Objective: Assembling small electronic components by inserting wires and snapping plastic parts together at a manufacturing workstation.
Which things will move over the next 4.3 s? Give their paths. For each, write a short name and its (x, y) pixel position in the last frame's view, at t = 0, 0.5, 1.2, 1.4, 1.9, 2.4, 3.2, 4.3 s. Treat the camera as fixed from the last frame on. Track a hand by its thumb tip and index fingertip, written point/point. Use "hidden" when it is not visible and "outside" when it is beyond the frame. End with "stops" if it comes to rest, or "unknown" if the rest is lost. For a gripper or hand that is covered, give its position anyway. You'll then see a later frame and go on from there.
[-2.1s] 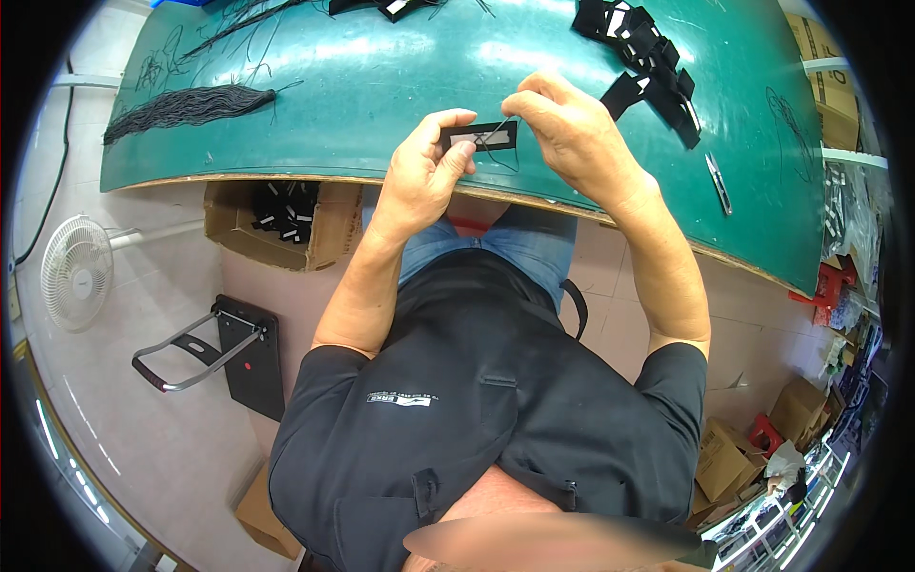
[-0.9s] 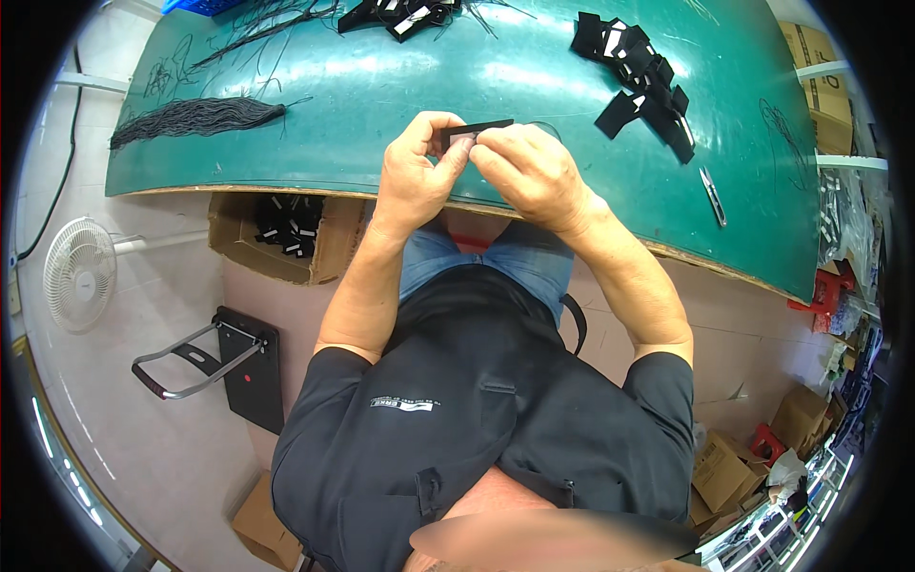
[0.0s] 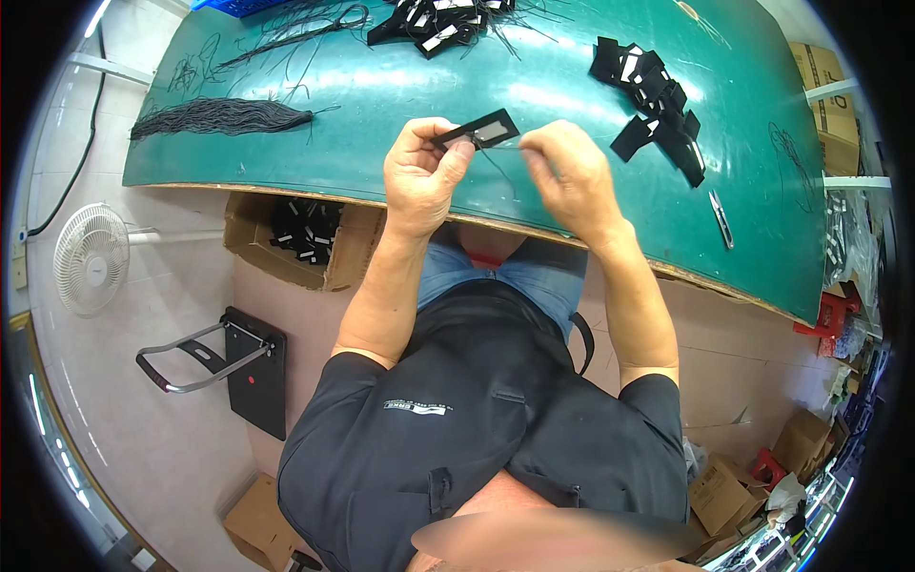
black fabric patch with white label: (478, 133) (413, 117) (431, 117) (502, 137) (530, 155) (543, 153) (521, 115) (535, 116)
needle with black thread: (518, 147) (678, 178) (681, 200) (666, 201) stops
left hand: (468, 149)/(454, 131) (407, 135)/(393, 118) (424, 132)/(415, 121) (496, 151)/(482, 136) (529, 166)/(523, 151) (541, 166)/(538, 151) (525, 123)/(521, 118) (544, 128)/(539, 123)
right hand: (526, 150)/(526, 147) (677, 189)/(675, 191) (683, 202)/(689, 198) (553, 166)/(561, 147) (574, 153)/(578, 151) (565, 141)/(564, 135) (555, 175)/(555, 167) (611, 182)/(619, 167)

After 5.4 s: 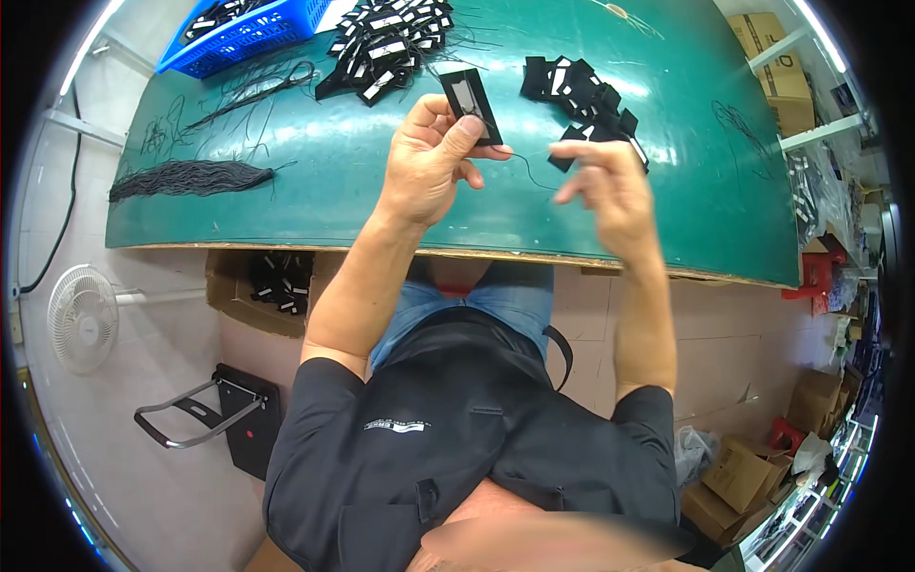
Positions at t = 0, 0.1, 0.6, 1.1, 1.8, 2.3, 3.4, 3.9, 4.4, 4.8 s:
black fabric patch with white label: (470, 107) (466, 109) (466, 113) (469, 111) (475, 111) (479, 112) outside outside outside outside
needle with black thread: (613, 206) (613, 206) (613, 206) (613, 206) (613, 206) hidden (512, 165) (489, 161) (510, 170) (495, 164)
metal thread snips: (589, 174) (523, 168) (447, 185) (456, 172) (452, 179) (460, 178) (483, 30) outside outside outside
left hand: (468, 118)/(471, 109) (469, 119)/(469, 111) (432, 125)/(431, 122) (423, 123)/(422, 122) (424, 124)/(425, 123) (429, 127)/(430, 125) outside outside outside outside
right hand: (588, 162)/(581, 157) (532, 173)/(527, 170) (457, 193)/(462, 189) (467, 183)/(466, 168) (448, 186)/(449, 177) (467, 177)/(467, 170) (521, 59)/(519, 42) (513, 14)/(529, 1) (520, 21)/(534, 19) (520, 17)/(535, 18)

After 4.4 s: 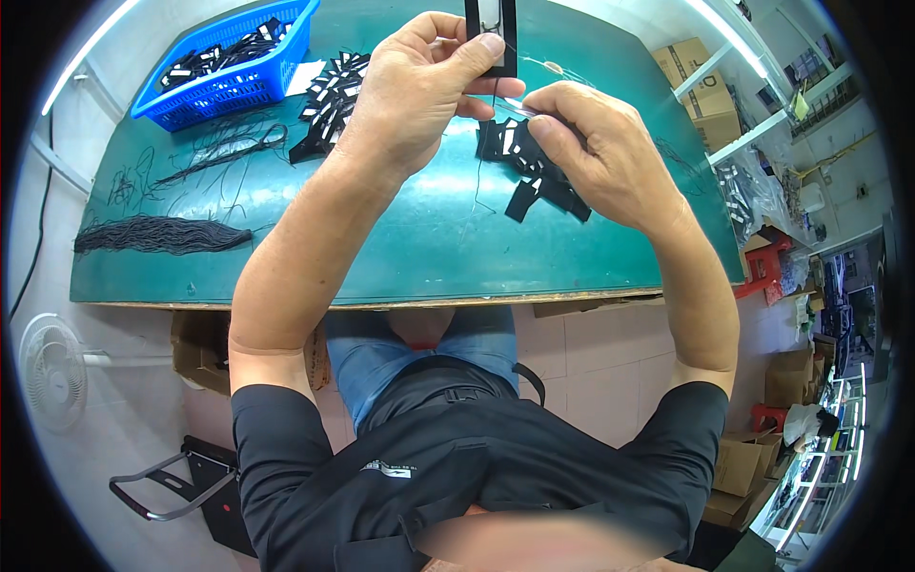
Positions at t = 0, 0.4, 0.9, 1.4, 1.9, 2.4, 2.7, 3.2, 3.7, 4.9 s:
black fabric patch with white label: (490, 30) (489, 31) (488, 35) (459, 58) (372, 169) (356, 160) stops
black fabric patch with white label: (522, 200) (522, 200) (522, 200) (522, 200) (522, 200) (522, 200) (522, 200) (522, 200) (535, 183) (428, 209)
needle with black thread: (475, 222) (460, 218) (459, 218) (458, 219) (458, 219) (458, 219) (450, 217) (505, 208) (623, 205) (446, 220)
metal thread snips: (523, 110) (523, 109) (517, 108) (525, 137) (612, 229) stops
left hand: (495, 41)/(493, 38) (495, 43)/(492, 38) (493, 49)/(490, 43) (469, 72)/(464, 69) (376, 161)/(368, 155) (447, 178)/(446, 166) (449, 188)/(449, 178) (485, 192)/(478, 178) (565, 189)/(556, 171) (443, 194)/(435, 185)
right hand: (541, 123)/(540, 117) (539, 119)/(540, 116) (530, 119)/(531, 115) (534, 140)/(534, 129) (603, 212)/(608, 204) (485, 179)/(483, 168) (481, 185)/(477, 182) (520, 194)/(519, 189) (635, 193)/(633, 190) (465, 206)/(465, 205)

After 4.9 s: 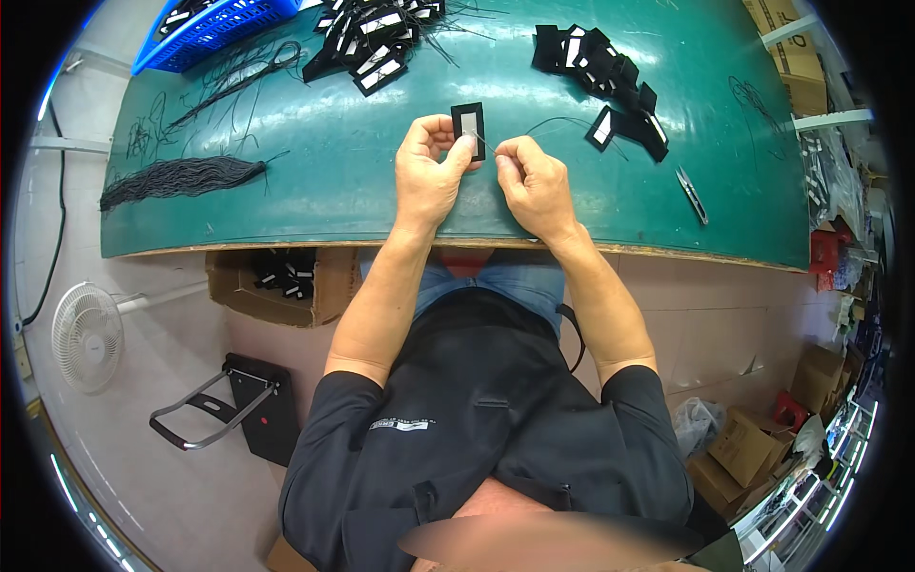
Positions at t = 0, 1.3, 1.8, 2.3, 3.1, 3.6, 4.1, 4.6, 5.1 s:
black fabric patch with white label: (469, 132) (486, 137) (488, 140) (498, 146) (479, 186) (455, 193) (441, 186) (473, 189) (479, 189)
needle with black thread: (489, 149) (491, 150) (492, 153) (488, 148) (504, 118) (613, 86) (611, 123) (496, 165) (500, 164)
left hand: (471, 137)/(460, 122) (484, 149)/(483, 136) (491, 151)/(488, 140) (485, 161)/(488, 150) (471, 207)/(465, 189) (439, 214)/(432, 195) (419, 207)/(411, 186) (459, 211)/(451, 187) (462, 212)/(459, 193)
right hand: (504, 155)/(504, 153) (511, 163)/(504, 167) (517, 167)/(511, 174) (517, 151)/(508, 151) (490, 142)/(487, 156) (602, 104)/(587, 113) (601, 137)/(592, 147) (474, 208)/(477, 200) (473, 209)/(485, 210)

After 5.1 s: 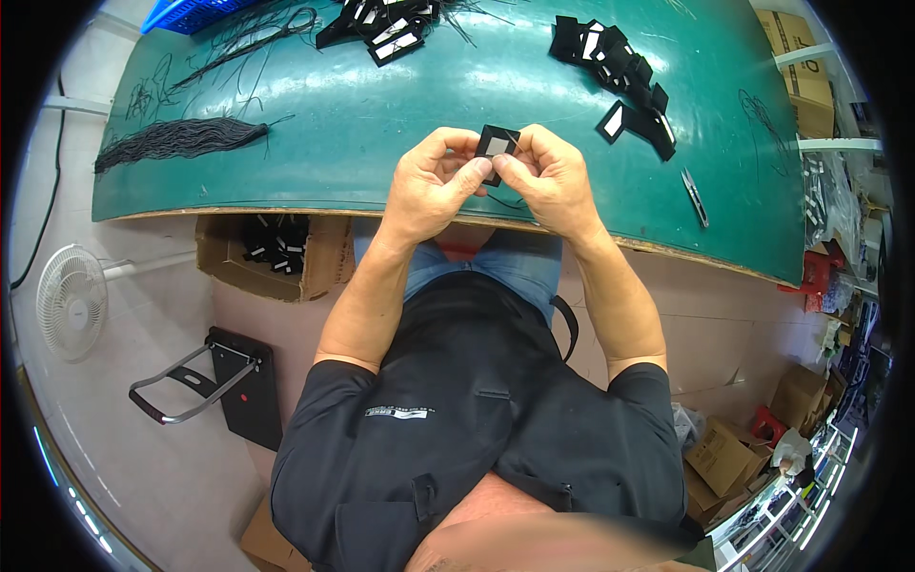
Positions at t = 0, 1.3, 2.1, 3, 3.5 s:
black fabric patch with white label: (496, 152) (476, 176) (502, 193) (461, 163) (432, 121)
needle with black thread: (512, 137) (496, 163) (511, 174) (453, 157) (433, 136)
left hand: (487, 162)/(485, 143) (455, 183)/(466, 183) (480, 197)/(489, 192) (447, 165)/(442, 156) (430, 135)/(426, 131)
right hand: (498, 160)/(510, 163) (527, 162)/(520, 155) (519, 170)/(516, 156) (459, 155)/(455, 150) (443, 148)/(437, 138)

